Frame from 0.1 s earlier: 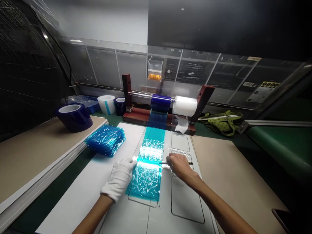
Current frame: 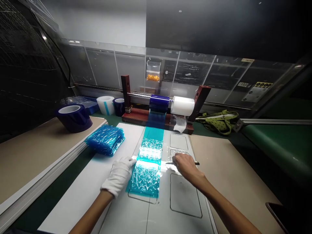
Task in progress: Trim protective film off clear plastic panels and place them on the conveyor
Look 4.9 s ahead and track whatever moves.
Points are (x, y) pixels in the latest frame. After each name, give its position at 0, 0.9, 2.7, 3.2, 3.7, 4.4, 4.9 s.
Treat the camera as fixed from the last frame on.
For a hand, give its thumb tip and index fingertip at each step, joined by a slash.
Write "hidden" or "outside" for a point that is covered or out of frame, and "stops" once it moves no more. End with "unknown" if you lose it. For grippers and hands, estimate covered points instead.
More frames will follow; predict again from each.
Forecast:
silver utility knife: (181, 163) (185, 191) (228, 195) stops
right hand: (172, 163)/(175, 164) (187, 194)/(187, 196) outside outside unknown

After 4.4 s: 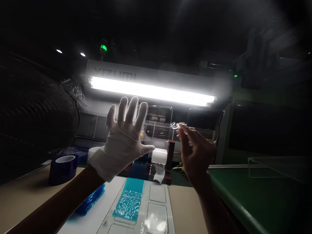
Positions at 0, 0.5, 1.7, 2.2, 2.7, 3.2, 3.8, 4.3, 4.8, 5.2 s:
clear plastic panel: (157, 124) (146, 134) outside outside outside outside outside outside outside outside
clear plastic panel: (201, 127) (180, 137) outside outside outside (184, 207) (184, 211) stops
clear plastic sprue: (176, 126) (163, 131) (140, 227) (144, 232) (162, 210) (172, 200) (174, 202) stops
left hand: (155, 139)/(145, 104) (154, 146)/(134, 113) outside/(127, 200) outside/(134, 213) outside/(141, 218) outside/(128, 214) outside outside outside outside
right hand: (180, 131)/(177, 126) (158, 138)/(154, 133) outside/(160, 207) outside/(163, 199) outside/(176, 213) (183, 221)/(188, 194) outside outside outside outside

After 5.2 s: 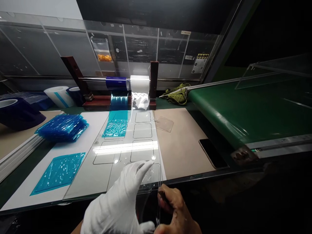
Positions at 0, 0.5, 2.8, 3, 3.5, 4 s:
silver utility knife: (163, 197) (186, 156) (179, 154) stops
clear plastic panel: (149, 195) (147, 174) (141, 152) stops
clear plastic panel: (165, 124) (165, 124) (159, 120) (144, 159) (146, 167) (145, 170)
clear plastic sprue: (157, 121) (157, 121) (158, 120) (155, 146) (160, 159) (163, 165)
left hand: (150, 217)/(151, 162) (131, 188)/(136, 158) (134, 165)/(135, 149) (154, 177)/(131, 138) (148, 179)/(145, 143) (153, 184)/(146, 147)
right hand: outside/(160, 211) (171, 154)/(174, 149) (158, 114)/(157, 119) (159, 135)/(155, 141) (161, 152)/(156, 159) (161, 158)/(158, 167)

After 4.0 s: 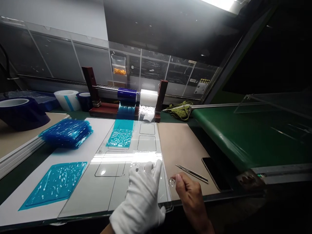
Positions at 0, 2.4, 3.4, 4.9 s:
silver utility knife: (192, 174) (162, 200) (167, 206) (194, 162)
clear plastic panel: (154, 187) (140, 203) (154, 206) (145, 173)
left hand: (162, 204)/(158, 162) (134, 189)/(144, 169) (153, 211)/(160, 174) (152, 165)/(135, 147)
right hand: (175, 175)/(169, 185) (162, 197)/(156, 210) outside/(166, 224) (148, 188)/(156, 158)

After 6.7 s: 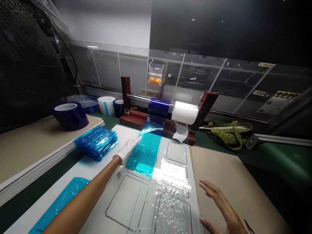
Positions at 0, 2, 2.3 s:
silver utility knife: (250, 227) outside (174, 228)
left hand: (139, 144)/(139, 144) outside outside
right hand: (203, 212)/(200, 185) outside outside

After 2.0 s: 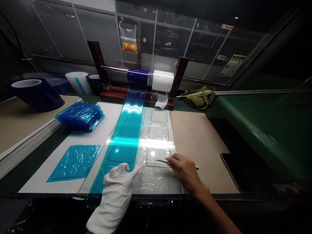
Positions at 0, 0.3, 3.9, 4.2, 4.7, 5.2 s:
silver utility knife: (176, 164) (160, 160) (177, 167) (179, 164) (182, 165) (182, 157)
clear plastic panel: (157, 175) (157, 175) (158, 154) (147, 152) (121, 112) (131, 120)
left hand: (125, 172)/(130, 168) (129, 177)/(139, 169) (151, 164)/(151, 155) (143, 152)/(151, 148) (125, 108)/(122, 107) (129, 113)/(125, 107)
right hand: (169, 162)/(166, 162) (152, 160)/(152, 164) (175, 163)/(176, 169) (176, 161)/(178, 167) (180, 162)/(181, 169) (180, 153)/(180, 159)

